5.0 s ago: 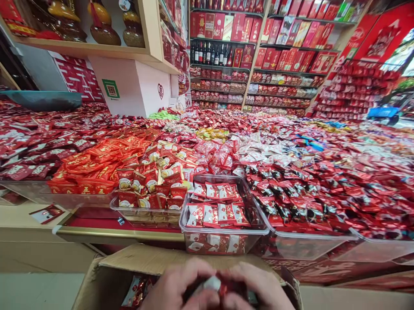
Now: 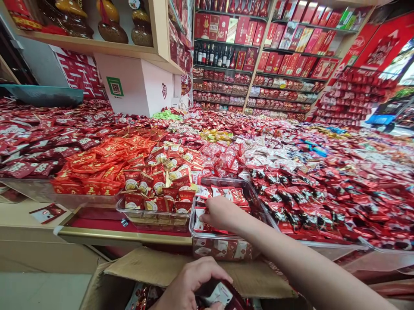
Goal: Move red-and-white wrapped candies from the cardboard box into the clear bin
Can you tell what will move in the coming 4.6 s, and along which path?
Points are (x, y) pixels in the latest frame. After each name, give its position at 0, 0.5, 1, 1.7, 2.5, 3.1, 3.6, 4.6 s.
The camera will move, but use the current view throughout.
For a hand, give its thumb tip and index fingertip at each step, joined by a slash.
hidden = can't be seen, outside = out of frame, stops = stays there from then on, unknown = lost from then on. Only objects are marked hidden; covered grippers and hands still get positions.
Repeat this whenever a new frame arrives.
red-and-white wrapped candy: (220, 295) (225, 276) (238, 207) hidden hidden hidden hidden hidden
red-and-white wrapped candy: hidden hidden hidden hidden hidden (222, 303) (233, 272) (240, 298)
right hand: (202, 217)/(209, 214) (229, 290)/(224, 263) (258, 306)/(255, 295) outside/(258, 307) outside outside/(231, 299) (248, 282)/(246, 259) (249, 286)/(252, 295)

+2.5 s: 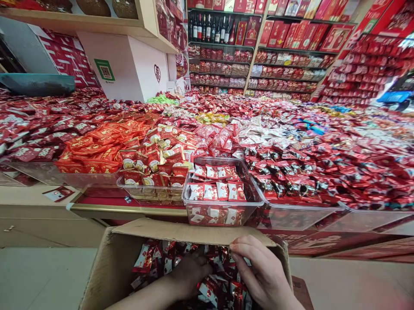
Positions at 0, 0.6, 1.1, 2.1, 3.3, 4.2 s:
red-and-white wrapped candy: hidden (205, 248) (215, 227) (220, 244) (227, 192) hidden
left hand: (201, 294)/(214, 275) (211, 276)/(209, 216) (219, 235)/(200, 192) (213, 228)/(201, 199) (180, 302)/(186, 300) (178, 271)/(178, 262)
right hand: (239, 260)/(231, 253) (218, 262)/(213, 246) (227, 233)/(228, 218) (228, 235)/(231, 243) (226, 187)/(230, 191) (237, 225)/(237, 226)

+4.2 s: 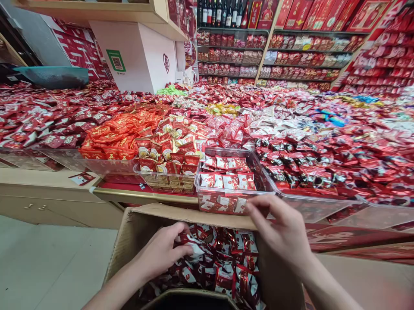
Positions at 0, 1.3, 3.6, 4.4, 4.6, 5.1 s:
red-and-white wrapped candy: hidden (224, 243) (203, 209) (228, 202) (227, 198) (221, 197)
red-and-white wrapped candy: hidden hidden (190, 197) (204, 194) (203, 197) (196, 204)
left hand: (190, 249)/(190, 241) (218, 246)/(230, 218) (204, 204)/(199, 191) (217, 194)/(210, 186) (218, 200)/(211, 191) (212, 204)/(205, 196)
right hand: (249, 209)/(248, 210) (242, 201)/(243, 204) (257, 223)/(262, 231) (252, 197)/(251, 188) (240, 207)/(248, 192) (222, 231)/(211, 219)

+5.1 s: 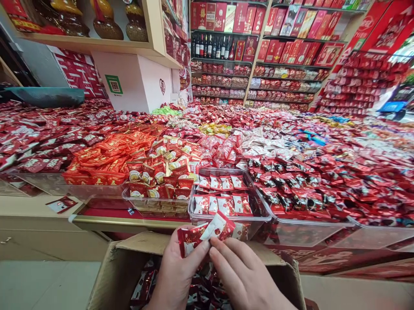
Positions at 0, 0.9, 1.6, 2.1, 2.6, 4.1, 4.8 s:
red-and-white wrapped candy: (191, 238) (161, 219) (203, 282) (221, 261) (213, 251) hidden hidden
red-and-white wrapped candy: hidden hidden hidden hidden hidden (219, 300) (236, 232)
left hand: (209, 238)/(202, 227) (167, 219)/(163, 212) (204, 293)/(206, 259) (221, 272)/(212, 242) (208, 255)/(204, 244) (210, 299)/(215, 304) (231, 230)/(227, 219)
right hand: (222, 273)/(208, 258) (230, 184)/(221, 180) (215, 301)/(212, 276) (230, 267)/(230, 250) (231, 274)/(217, 264) (242, 292)/(237, 271) (245, 222)/(241, 220)

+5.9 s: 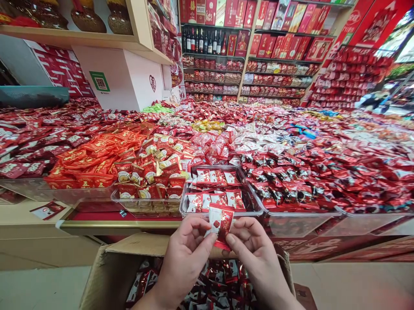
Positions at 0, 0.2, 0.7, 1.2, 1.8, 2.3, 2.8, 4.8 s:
red-and-white wrapped candy: (221, 226) (220, 225) (219, 229) (221, 183) (192, 179) (192, 179) (205, 178) hidden
left hand: (214, 235)/(212, 231) (214, 235)/(211, 228) (210, 242)/(214, 238) (160, 212)/(158, 208) (168, 217)/(169, 215) (163, 218)/(165, 214) (201, 181)/(201, 182) (207, 232)/(198, 207)
right hand: (230, 235)/(235, 229) (230, 239)/(232, 229) (230, 251)/(222, 247) (231, 190)/(227, 191) (197, 181)/(196, 181) (202, 185)/(197, 181) (211, 183)/(206, 176) (206, 261)/(208, 257)

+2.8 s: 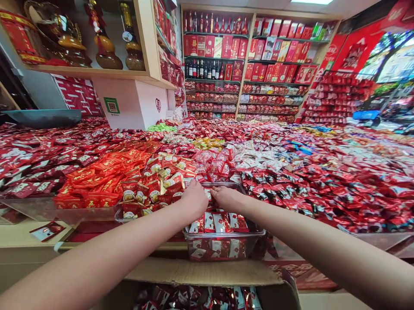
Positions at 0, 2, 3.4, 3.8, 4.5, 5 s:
red-and-white wrapped candy: hidden (206, 264) (226, 186) (218, 178) (215, 194) hidden
red-and-white wrapped candy: hidden (195, 282) (208, 213) (202, 203) (192, 197) (191, 196)
left hand: (205, 199)/(205, 200) (213, 254)/(204, 227) (214, 186)/(222, 187) (214, 185)/(206, 181) (183, 182)/(188, 178) (178, 181)/(186, 179)
right hand: (215, 201)/(210, 194) (213, 286)/(214, 282) (234, 186)/(232, 184) (230, 183)/(228, 183) (217, 197)/(221, 187) (203, 214)/(201, 204)

